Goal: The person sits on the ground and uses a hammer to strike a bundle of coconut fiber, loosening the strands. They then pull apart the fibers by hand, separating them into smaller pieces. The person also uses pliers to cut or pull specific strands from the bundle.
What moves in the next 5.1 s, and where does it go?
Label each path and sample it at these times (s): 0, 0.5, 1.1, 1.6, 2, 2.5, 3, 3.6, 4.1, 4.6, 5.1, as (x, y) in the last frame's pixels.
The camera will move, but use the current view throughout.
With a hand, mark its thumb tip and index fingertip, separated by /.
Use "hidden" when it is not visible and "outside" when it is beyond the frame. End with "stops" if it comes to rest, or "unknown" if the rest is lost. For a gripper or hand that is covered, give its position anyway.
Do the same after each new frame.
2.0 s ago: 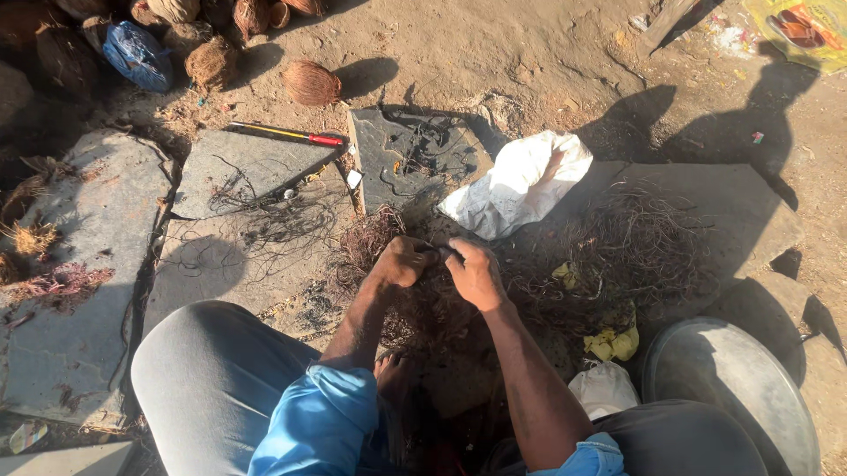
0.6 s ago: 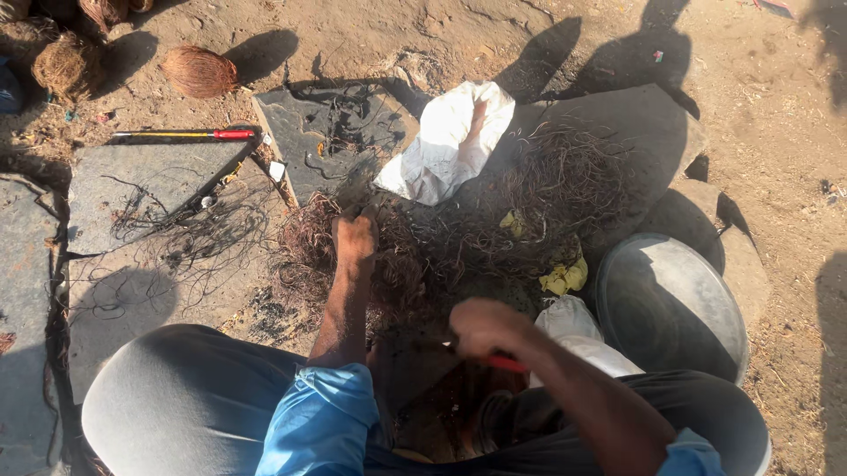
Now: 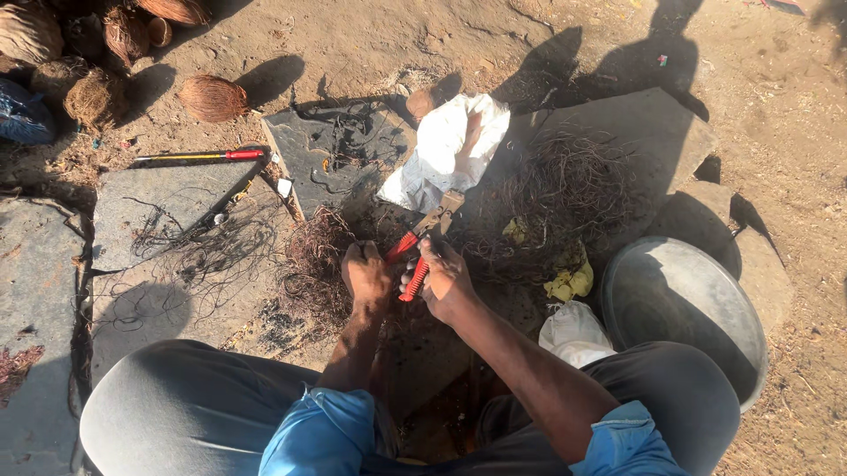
red-handled pliers: (423, 238) (432, 237) (379, 288) (396, 285) (396, 293) (391, 288) (455, 251) (443, 317) (442, 402) stops
small black charred piece: (364, 247) (373, 247) (331, 229) (346, 227) (345, 229) (347, 232) (295, 261) (310, 191) (368, 232) (354, 210) (347, 198)
left hand: (369, 243)/(376, 250) (377, 237)/(377, 243) (342, 232)/(338, 235) (360, 226)/(355, 236) (365, 227)/(364, 230) (359, 237)/(366, 232) (309, 247)/(311, 249) (321, 185)/(326, 187) (351, 212)/(357, 210) (377, 205)/(351, 195) (350, 201)/(348, 198)
right hand: (423, 241)/(418, 244) (428, 252)/(433, 235) (389, 328)/(370, 301) (388, 305)/(386, 292) (378, 300)/(381, 303) (378, 297)/(378, 305) (425, 264)/(429, 272) (469, 331)/(472, 327) (425, 386)/(423, 374) (444, 297)/(456, 286) (467, 232)/(469, 234)

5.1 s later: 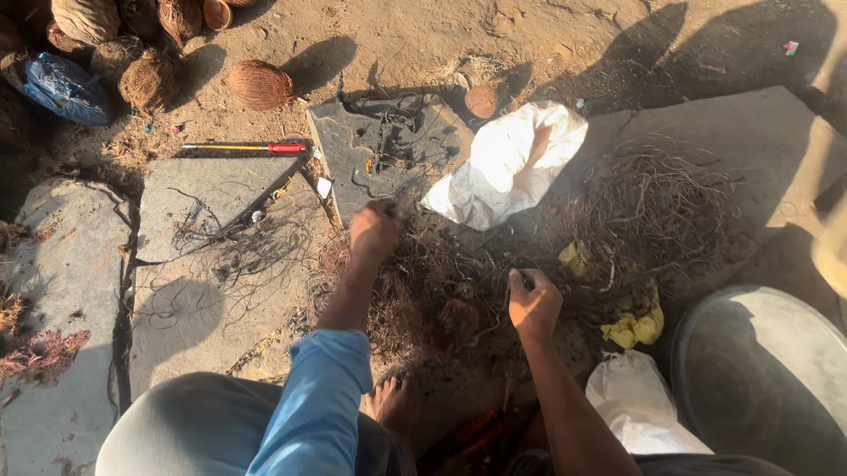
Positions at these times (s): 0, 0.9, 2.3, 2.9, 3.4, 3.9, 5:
small black charred piece: (384, 209) (373, 116) hidden hidden hidden hidden hidden
left hand: (387, 214)/(385, 209) (388, 120)/(367, 110) (381, 322)/(389, 307) (410, 280)/(404, 294) (400, 291)/(397, 293) (404, 293)/(402, 293) (412, 293)/(407, 292)
right hand: (513, 270)/(516, 270) (498, 274)/(504, 271) (482, 300)/(496, 282) (424, 297)/(420, 294) (507, 279)/(516, 265) (509, 260)/(505, 248) (508, 235)/(492, 234)

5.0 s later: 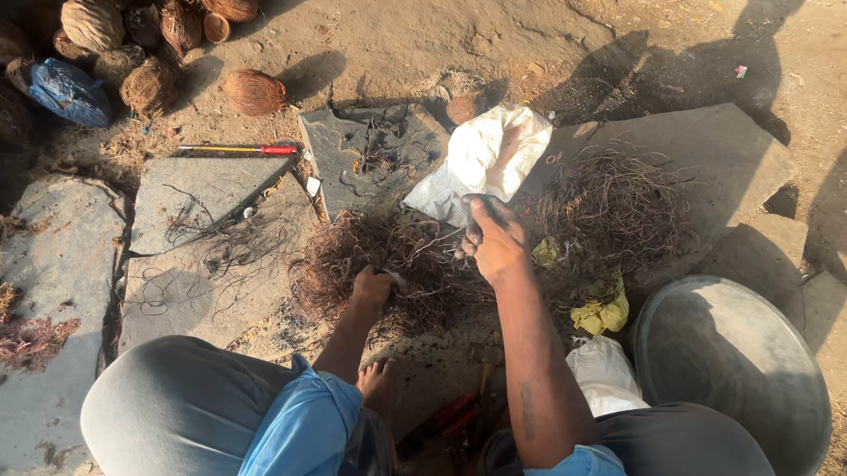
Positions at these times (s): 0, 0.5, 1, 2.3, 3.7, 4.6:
tangled bundle of reddish-brown strands: (384, 268) (379, 272) (380, 265) (374, 286) stops
left hand: (395, 275)/(390, 276) (403, 298)/(397, 291) (394, 233)/(389, 243) (417, 271)/(423, 254) (358, 214)/(364, 203) (328, 199)/(325, 206)
right hand: (474, 205)/(462, 207) (465, 284)/(469, 280) (458, 296)/(460, 289) (434, 241)/(428, 227) (501, 204)/(498, 187) (411, 282)/(404, 286)

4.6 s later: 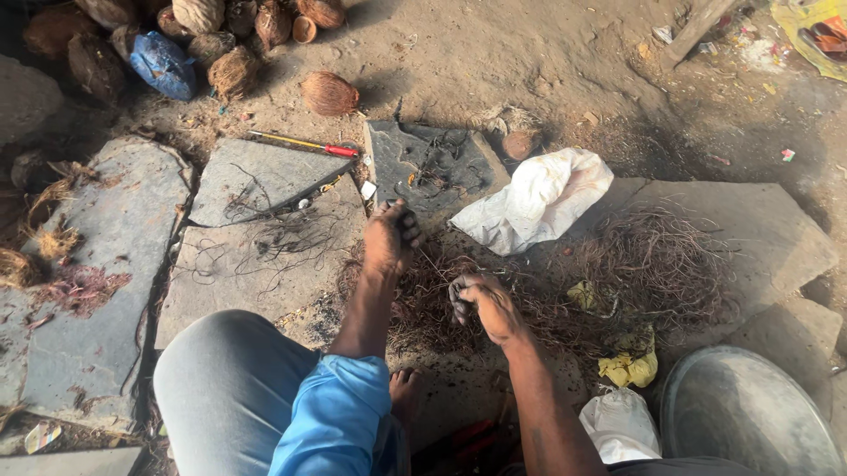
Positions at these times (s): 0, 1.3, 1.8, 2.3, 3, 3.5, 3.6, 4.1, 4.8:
red-handled pliers: (457, 440) (457, 440) (457, 440) (457, 440) (457, 440) (459, 420) (475, 380) (449, 324) (448, 322)
tangled bundle of reddish-brown strands: (417, 297) (425, 276) (426, 274) (434, 285) (409, 282) stops
left hand: (401, 206)/(398, 212) (435, 285)/(429, 285) (435, 289)/(433, 283) (462, 273)/(457, 269) (441, 263)/(441, 270) (442, 269)/(440, 269) (441, 267)/(439, 268) (433, 262)/(436, 269) (433, 265)/(431, 268)
right hand: (465, 296)/(458, 299) (490, 311)/(489, 308) (482, 253)/(485, 251) (481, 263)/(480, 253) (463, 405)/(464, 392) (477, 417)/(491, 413) (470, 390)/(490, 395) (441, 345)/(441, 357) (440, 345)/(443, 356)

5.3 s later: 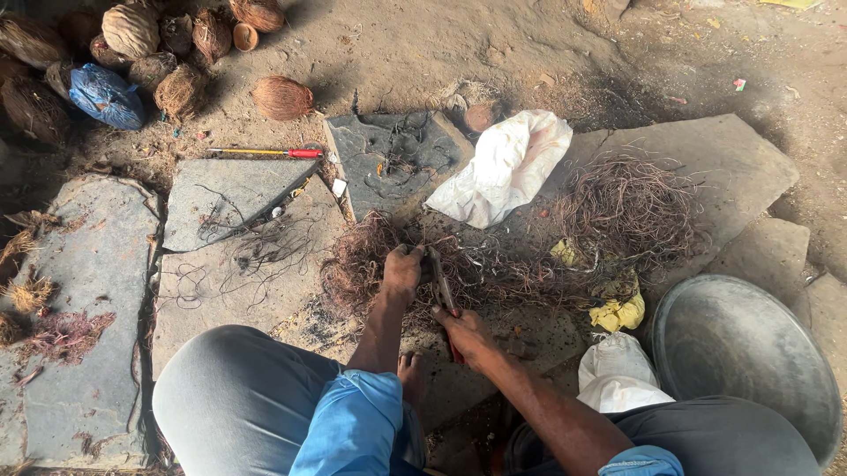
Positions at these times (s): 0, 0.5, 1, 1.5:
red-handled pliers: (445, 297) (446, 292) (503, 277) (444, 317)
tangled bundle of reddish-brown strands: (397, 268) (398, 270) (410, 280) (409, 271)
left hand: (419, 243)/(424, 247) (425, 243)/(429, 254) (405, 249)/(412, 250) (379, 215)/(377, 213)
right hand: (437, 311)/(445, 329) (438, 309)/(446, 331) (480, 289)/(496, 309) (453, 340)/(459, 344)

